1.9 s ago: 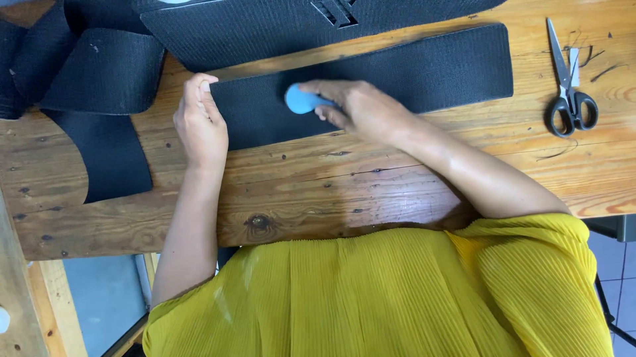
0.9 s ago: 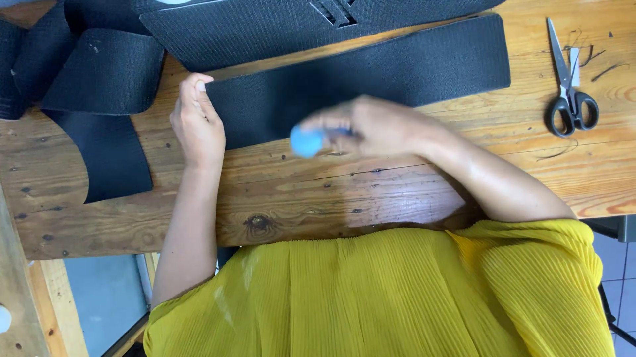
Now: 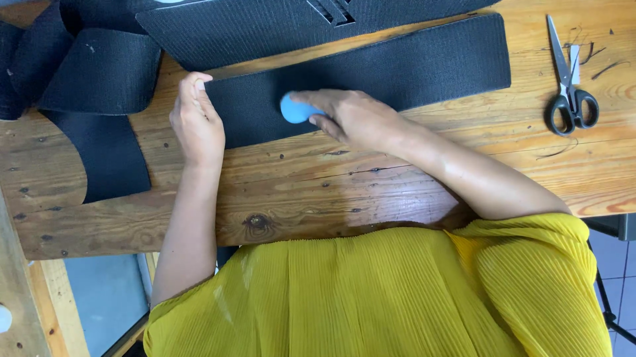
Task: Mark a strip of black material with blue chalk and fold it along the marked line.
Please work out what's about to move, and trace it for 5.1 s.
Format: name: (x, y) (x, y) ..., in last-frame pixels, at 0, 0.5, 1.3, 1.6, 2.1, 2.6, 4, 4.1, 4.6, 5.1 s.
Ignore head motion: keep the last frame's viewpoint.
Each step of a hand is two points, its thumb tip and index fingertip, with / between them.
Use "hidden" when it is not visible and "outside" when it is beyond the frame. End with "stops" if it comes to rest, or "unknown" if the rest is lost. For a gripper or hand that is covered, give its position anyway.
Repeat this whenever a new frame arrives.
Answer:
long black rectangular strip: (358, 79) (358, 71) (360, 81) (345, 85) (329, 87) (320, 93) (315, 91) (315, 90) (341, 91) (345, 109)
light blue brush: (310, 109) (312, 98) (316, 121) (316, 144) (395, 109) (511, 42) (576, 63) (576, 63) (576, 63) (550, 49)
left hand: (197, 85)/(207, 79) (196, 84)/(206, 78) (198, 84)/(208, 77) (187, 82)/(195, 76) (166, 78)/(178, 77) (158, 81)/(170, 78) (146, 81)/(161, 74) (146, 80)/(161, 74) (196, 97)/(193, 79) (248, 120)/(239, 91)
right hand: (311, 117)/(290, 100) (315, 107)/(295, 85) (315, 123)/(295, 112) (319, 146)/(294, 133) (373, 123)/(351, 91) (497, 43)/(496, 28) (450, 64)/(459, 29) (443, 72)/(456, 26) (476, 54)/(495, 41) (528, 75)/(554, 37)

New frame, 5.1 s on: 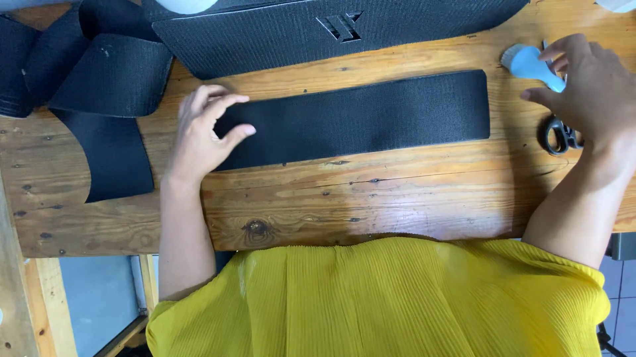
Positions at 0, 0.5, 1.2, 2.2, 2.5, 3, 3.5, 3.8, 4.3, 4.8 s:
long black rectangular strip: (348, 121) (351, 124) (347, 126) (333, 148) (333, 141) (339, 138) (346, 129) (326, 129) (339, 130) (337, 129)
light blue brush: (545, 73) (417, 89) (314, 66) (283, 102) (288, 78) (299, 73) (321, 73) (357, 124) (354, 98) (402, 88)
left hand: (254, 128)/(247, 99) (282, 147)/(273, 102) (283, 151)/(272, 105) (285, 169)/(262, 85) (285, 169)/(260, 83) (285, 168)/(264, 85) (282, 168)/(267, 90) (275, 168)/(271, 102) (273, 167)/(272, 107) (271, 169)/(272, 109)
right hand: (524, 95)/(550, 61) (429, 101)/(417, 80) (335, 67)/(326, 56) (299, 110)/(292, 88) (303, 86)/(295, 72) (311, 80)/(305, 65) (334, 80)/(326, 62) (362, 135)/(352, 123) (360, 107)/(351, 91) (411, 98)/(399, 83)

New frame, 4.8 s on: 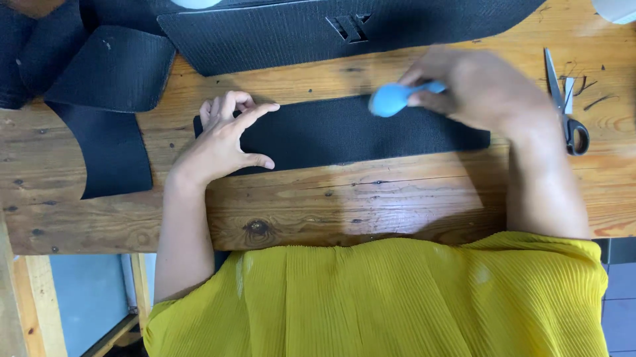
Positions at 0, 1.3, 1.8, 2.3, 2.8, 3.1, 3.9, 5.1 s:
long black rectangular strip: (341, 130) (341, 124) (337, 119) (338, 114) (347, 110) (345, 105) (347, 103) (346, 94)
light blue brush: (412, 92) (549, 61) (571, 66) stops
left hand: (273, 169)/(276, 109) (266, 155)/(278, 118) (275, 154)/(269, 107) (269, 134)/(257, 90) (251, 119)/(236, 102) (242, 103)/(235, 94) (273, 167)/(264, 118) (230, 109)/(210, 67)
right hand: (416, 102)/(405, 86) (536, 63)/(537, 34) (453, 111)/(458, 77) (461, 91)/(460, 78) (471, 81)/(472, 66) (465, 90)/(466, 73) (469, 79)/(469, 65) (473, 66)/(469, 49)

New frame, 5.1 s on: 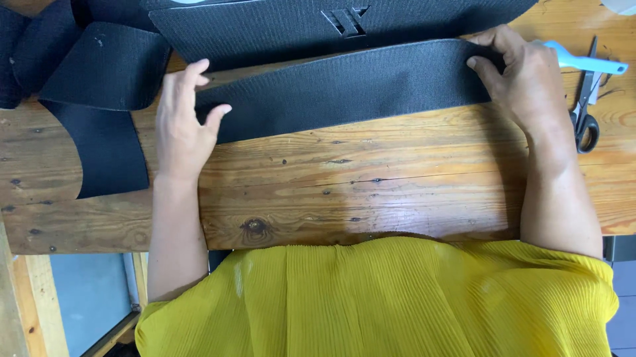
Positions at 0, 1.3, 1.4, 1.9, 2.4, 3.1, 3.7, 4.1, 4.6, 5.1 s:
long black rectangular strip: (343, 91) (365, 88) (367, 95) (373, 102) (352, 99) (340, 89) (343, 105) (341, 106) (346, 110) (341, 104)
left hand: (226, 107)/(205, 64) (207, 99)/(192, 89) (216, 100)/(207, 84) (238, 110)/(233, 104) (309, 154)/(300, 96) (289, 106)/(281, 70) (296, 116)/(299, 93) (301, 119)/(300, 91) (313, 145)/(301, 78) (290, 112)/(286, 90)
right hand: (473, 61)/(469, 44) (526, 56)/(532, 47) (526, 61)/(530, 50) (514, 59)/(514, 49) (500, 62)/(499, 50) (497, 62)/(495, 34) (403, 144)/(403, 68) (401, 133)/(394, 67) (407, 116)/(396, 88) (419, 117)/(411, 85)

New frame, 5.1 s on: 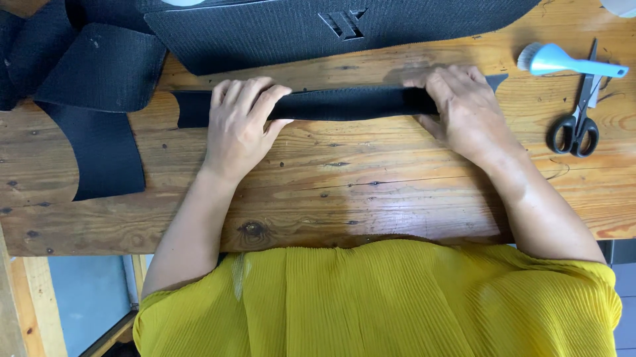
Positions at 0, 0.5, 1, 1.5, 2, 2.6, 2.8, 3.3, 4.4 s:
long black rectangular strip: (340, 104) (337, 95) (334, 92) (336, 93) (335, 92) (336, 90) (333, 88) (341, 101) (342, 94)
left hand: (288, 113)/(284, 90) (278, 110)/(269, 80) (282, 114)/(272, 83) (287, 116)/(266, 85) (291, 111)/(269, 93) (288, 108)/(273, 93) (285, 105)/(270, 92) (304, 116)/(282, 94) (255, 104)/(244, 103)
right hand: (419, 117)/(410, 85) (438, 121)/(436, 66) (455, 105)/(457, 56) (456, 95)/(462, 65) (461, 84)/(465, 70) (463, 84)/(467, 72) (462, 90)/(462, 52) (418, 127)/(414, 58) (436, 93)/(439, 69)

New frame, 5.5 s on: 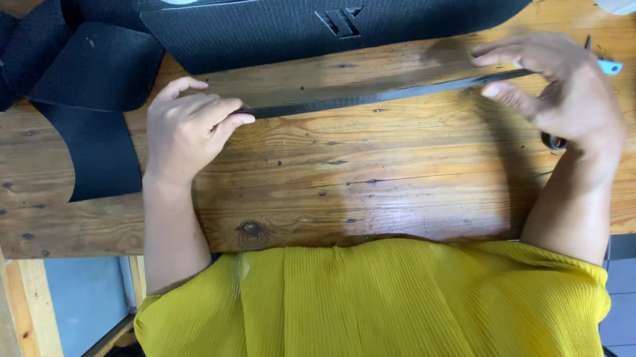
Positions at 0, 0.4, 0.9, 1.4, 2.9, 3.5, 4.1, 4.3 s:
long black rectangular strip: (363, 98) (367, 99) (355, 88) (352, 86) (366, 74) (363, 58) (356, 89) (357, 89)
left hand: (254, 110)/(237, 110) (245, 105)/(228, 109) (242, 102)/(229, 103) (248, 114)/(236, 110) (229, 93)/(227, 90) (174, 89)/(179, 86) (209, 124)/(165, 50) (210, 130)/(169, 52)
right hand: (480, 92)/(477, 63) (511, 57)/(541, 14) (468, 60)/(473, 51) (472, 53)/(474, 37) (506, 55)/(524, 41) (544, 35)/(548, 30) (518, 78)/(528, 29) (530, 77)/outside

